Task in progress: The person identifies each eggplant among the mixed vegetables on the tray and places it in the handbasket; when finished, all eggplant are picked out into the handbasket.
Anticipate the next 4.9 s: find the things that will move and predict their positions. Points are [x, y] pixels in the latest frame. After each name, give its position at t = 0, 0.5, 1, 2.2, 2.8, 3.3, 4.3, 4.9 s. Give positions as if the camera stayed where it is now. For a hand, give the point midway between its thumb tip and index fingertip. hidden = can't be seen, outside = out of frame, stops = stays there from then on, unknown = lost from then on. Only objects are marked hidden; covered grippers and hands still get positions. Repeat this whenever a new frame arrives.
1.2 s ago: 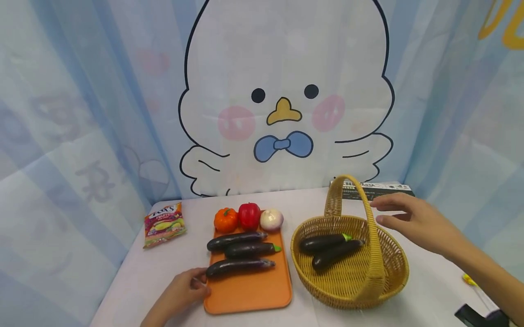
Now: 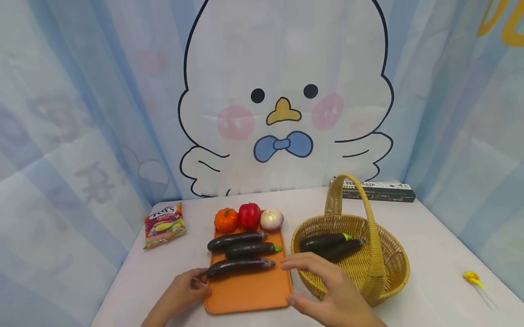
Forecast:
long dark eggplant with purple stem: [240, 266] [240, 266] [240, 266] [240, 266] [240, 265] [241, 265] [236, 266] [271, 269]
right hand: [284, 277] [258, 268] [258, 262] [261, 263] [260, 262] [260, 258] [262, 259] [300, 260]

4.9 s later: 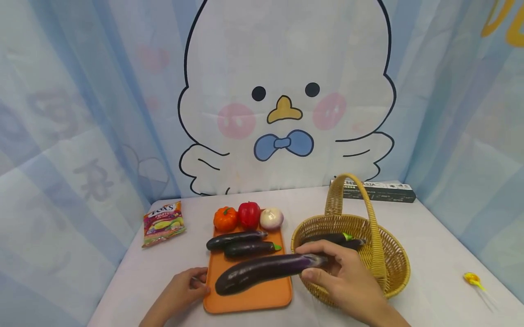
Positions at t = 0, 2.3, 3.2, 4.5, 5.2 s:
long dark eggplant with purple stem: [270, 269] hidden [346, 221] [329, 238] [329, 248]

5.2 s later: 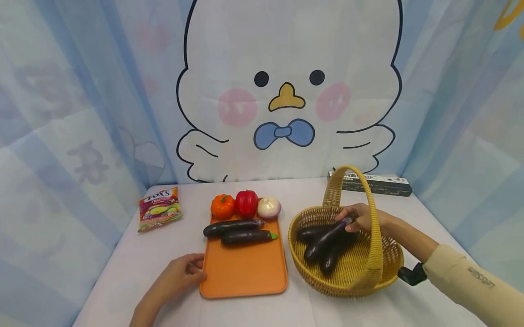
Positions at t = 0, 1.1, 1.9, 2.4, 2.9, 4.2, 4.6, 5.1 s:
right hand: [341, 224] [340, 229] [345, 227] [375, 189] [404, 213] [257, 239] [258, 235] [260, 235]

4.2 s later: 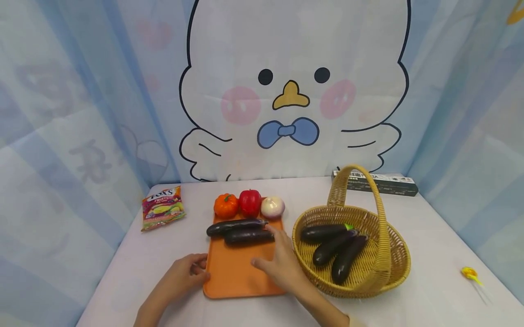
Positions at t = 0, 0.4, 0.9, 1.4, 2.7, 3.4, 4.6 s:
dark eggplant with green stem: [250, 237] [250, 237] [250, 237] [250, 237] [242, 245] [239, 248] [283, 259]
right hand: [261, 240] [262, 236] [264, 235] [265, 237] [261, 246] [259, 248] [313, 253]

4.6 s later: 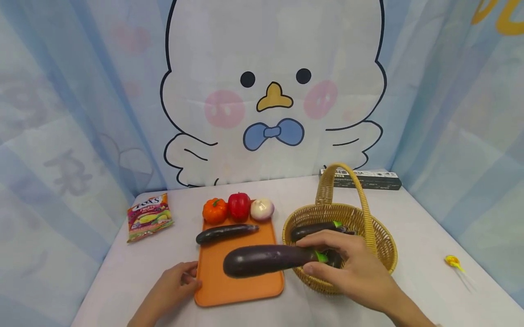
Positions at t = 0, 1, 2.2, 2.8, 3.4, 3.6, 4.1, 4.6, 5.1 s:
dark eggplant with green stem: [270, 260] [355, 245] [439, 213] [405, 205] [344, 211] [331, 212] [315, 221] [314, 228] [314, 231]
right hand: [302, 252] [393, 243] [472, 220] [433, 210] [369, 206] [353, 207] [336, 212] [332, 218] [331, 223]

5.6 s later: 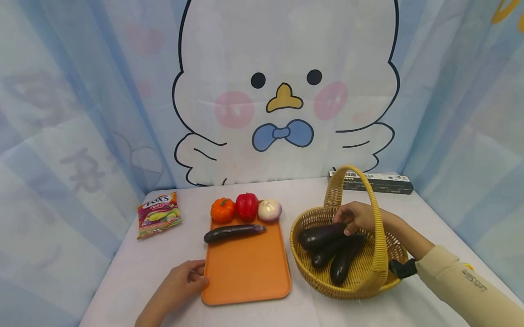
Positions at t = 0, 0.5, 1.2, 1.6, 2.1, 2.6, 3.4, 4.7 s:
right hand: [340, 228] [339, 226] [378, 200] [406, 222] [309, 251] [263, 243] [258, 232] [258, 234]

